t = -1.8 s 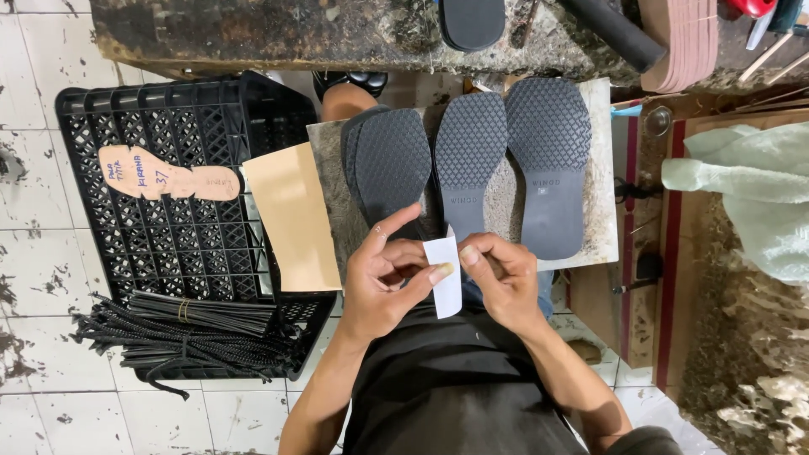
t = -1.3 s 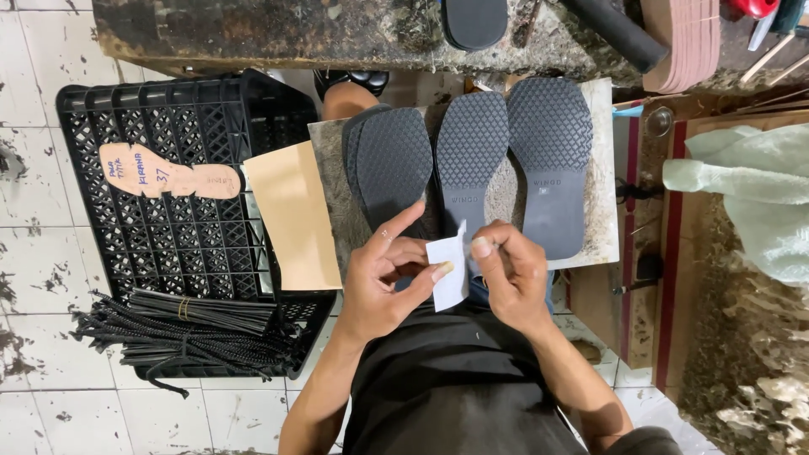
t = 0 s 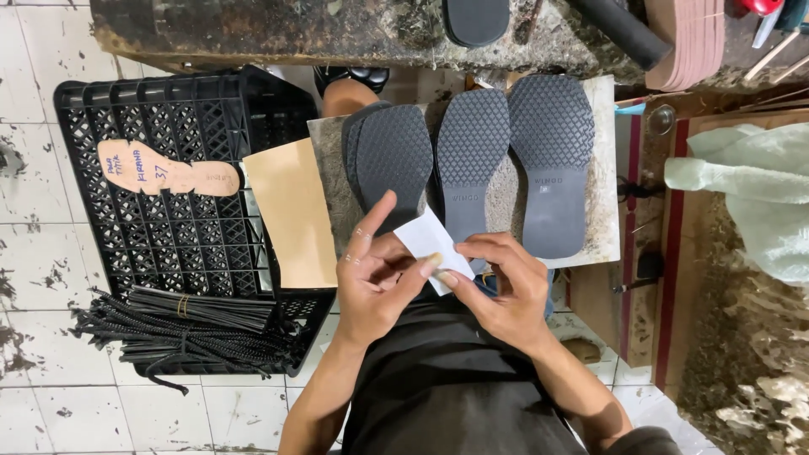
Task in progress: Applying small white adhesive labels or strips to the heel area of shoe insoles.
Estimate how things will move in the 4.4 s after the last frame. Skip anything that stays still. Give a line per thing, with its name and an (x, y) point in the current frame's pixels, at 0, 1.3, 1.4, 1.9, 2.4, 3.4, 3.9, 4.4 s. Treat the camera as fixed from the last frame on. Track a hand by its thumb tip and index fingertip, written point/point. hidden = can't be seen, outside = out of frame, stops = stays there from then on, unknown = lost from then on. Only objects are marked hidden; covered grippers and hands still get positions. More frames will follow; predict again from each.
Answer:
white label backing sheet: (434, 250) (443, 261) (441, 260) (443, 258) (444, 232) (455, 213) (457, 212) (443, 230)
left hand: (434, 266)/(388, 194) (444, 272)/(411, 196) (442, 271)/(406, 194) (446, 270)/(408, 193) (442, 253)/(416, 183) (452, 239)/(429, 173) (450, 243)/(428, 177) (440, 256)/(393, 177)
right hand: (446, 269)/(459, 245) (467, 249)/(461, 270) (473, 249)/(457, 267) (474, 245)/(457, 260) (496, 245)/(482, 257) (445, 285)/(447, 268) (422, 302)/(434, 282) (474, 245)/(476, 229)

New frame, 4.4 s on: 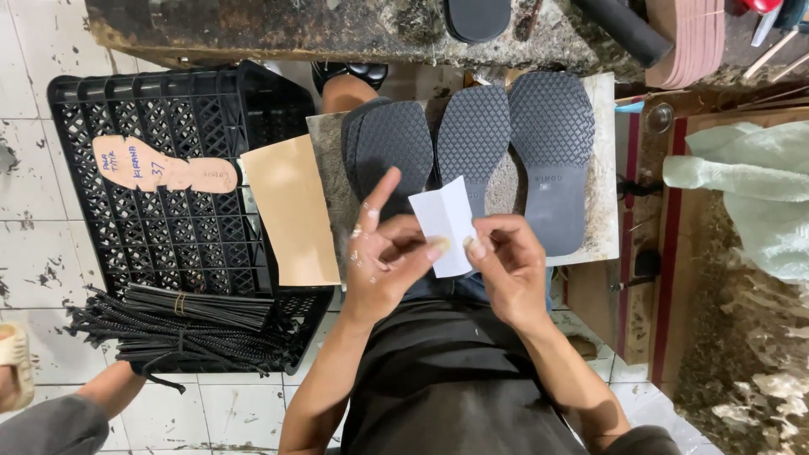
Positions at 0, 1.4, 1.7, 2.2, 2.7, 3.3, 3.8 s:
white label backing sheet: (444, 226) (442, 226) (446, 230) (445, 229) (453, 220) (441, 207) (432, 214)
left hand: (441, 252)/(393, 172) (443, 259)/(412, 184) (447, 261)/(419, 188) (444, 255)/(425, 187) (450, 252)/(432, 188) (440, 232)/(412, 174) (431, 248)/(387, 177)
right hand: (474, 241)/(476, 225) (477, 241)/(460, 253) (477, 242)/(464, 260) (503, 235)/(488, 246) (463, 264)/(466, 258) (413, 305)/(424, 283) (477, 242)/(472, 221)

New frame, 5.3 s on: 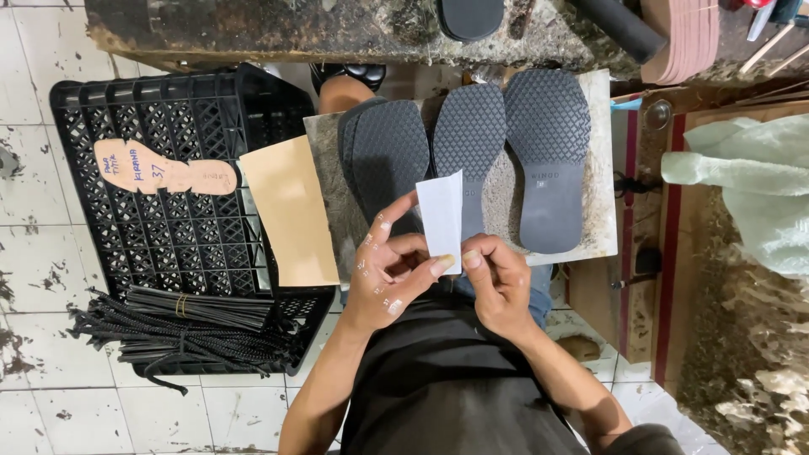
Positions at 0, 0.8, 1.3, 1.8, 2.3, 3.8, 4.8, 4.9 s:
white label backing sheet: (441, 221) (403, 205) stops
dark textured shoe sole: (469, 168) (469, 168) (469, 168) (469, 168) (469, 168) (458, 194) (470, 183) (474, 183)
left hand: (443, 267)/(415, 194) (408, 263)/(383, 221) (420, 273)/(418, 226) (426, 279)/(426, 229) (403, 271)/(422, 225) (444, 276)/(424, 211) (449, 278)/(438, 229) (449, 277)/(438, 232)
right hand: (473, 246)/(460, 262) (468, 234)/(457, 248) (458, 268)/(445, 249) (475, 248)/(469, 244) (475, 253)/(464, 245) (499, 249)/(512, 230) (474, 255)/(468, 260) (476, 255)/(470, 259)

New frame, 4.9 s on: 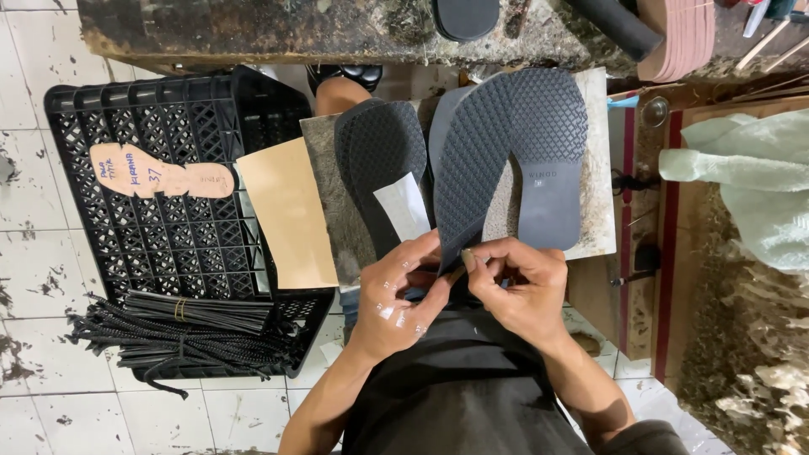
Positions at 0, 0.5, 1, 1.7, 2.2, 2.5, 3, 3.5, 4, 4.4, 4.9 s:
dark textured shoe sole: (470, 183) (458, 186) (430, 175) (462, 14) stops
dark textured shoe sole: (441, 124) (441, 124) (441, 124) (441, 124) (472, 180) (471, 190) (482, 208) (481, 208) (441, 200) (433, 188) (442, 189)
left hand: (447, 278)/(435, 233) (443, 279)/(425, 225) (434, 255)/(403, 194) (416, 240)/(410, 208) (433, 250)/(421, 208) (449, 262)/(438, 203) (445, 270)/(453, 225) (443, 272)/(451, 225) (426, 260)/(402, 201) (437, 272)/(421, 216) (436, 270)/(427, 217)
right hand: (474, 256)/(467, 260) (482, 252)/(483, 253) (459, 253)/(463, 207) (465, 23)/outside (478, 202)/(525, 144) (477, 247)/(479, 205) (447, 258)/(442, 255) (451, 251)/(445, 261) (475, 250)/(476, 258) (464, 247)/(464, 257) (463, 242)/(466, 256)

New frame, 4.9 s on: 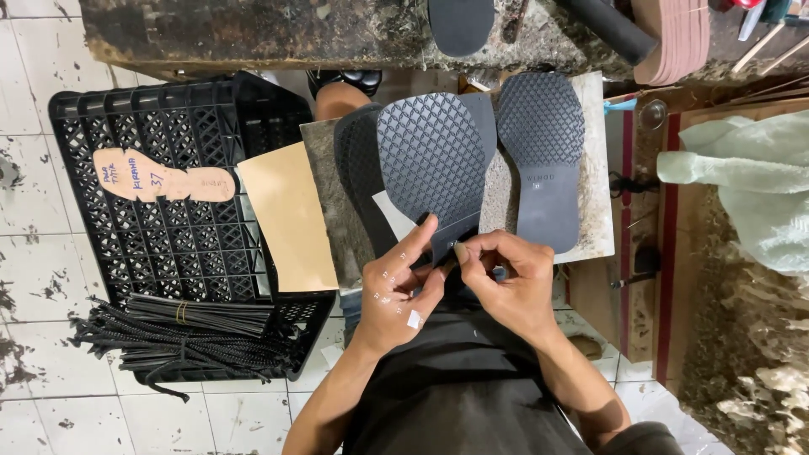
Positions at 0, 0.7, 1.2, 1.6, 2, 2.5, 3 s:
dark textured shoe sole: (437, 192) (449, 196) (541, 163) stops
dark textured shoe sole: (482, 116) (482, 116) (482, 116) (474, 184) (449, 192) stops
left hand: (433, 273)/(424, 220) (455, 271)/(436, 211) (433, 245)/(426, 213) (458, 262)/(455, 219) (449, 264)/(459, 228) (436, 263)/(464, 244) (435, 267)/(464, 243)
right hand: (459, 245)/(463, 258) (478, 236)/(489, 211) (457, 227)/(485, 192) (476, 236)/(487, 212) (467, 266)/(466, 248) (456, 271)/(446, 270) (455, 269)/(447, 271)

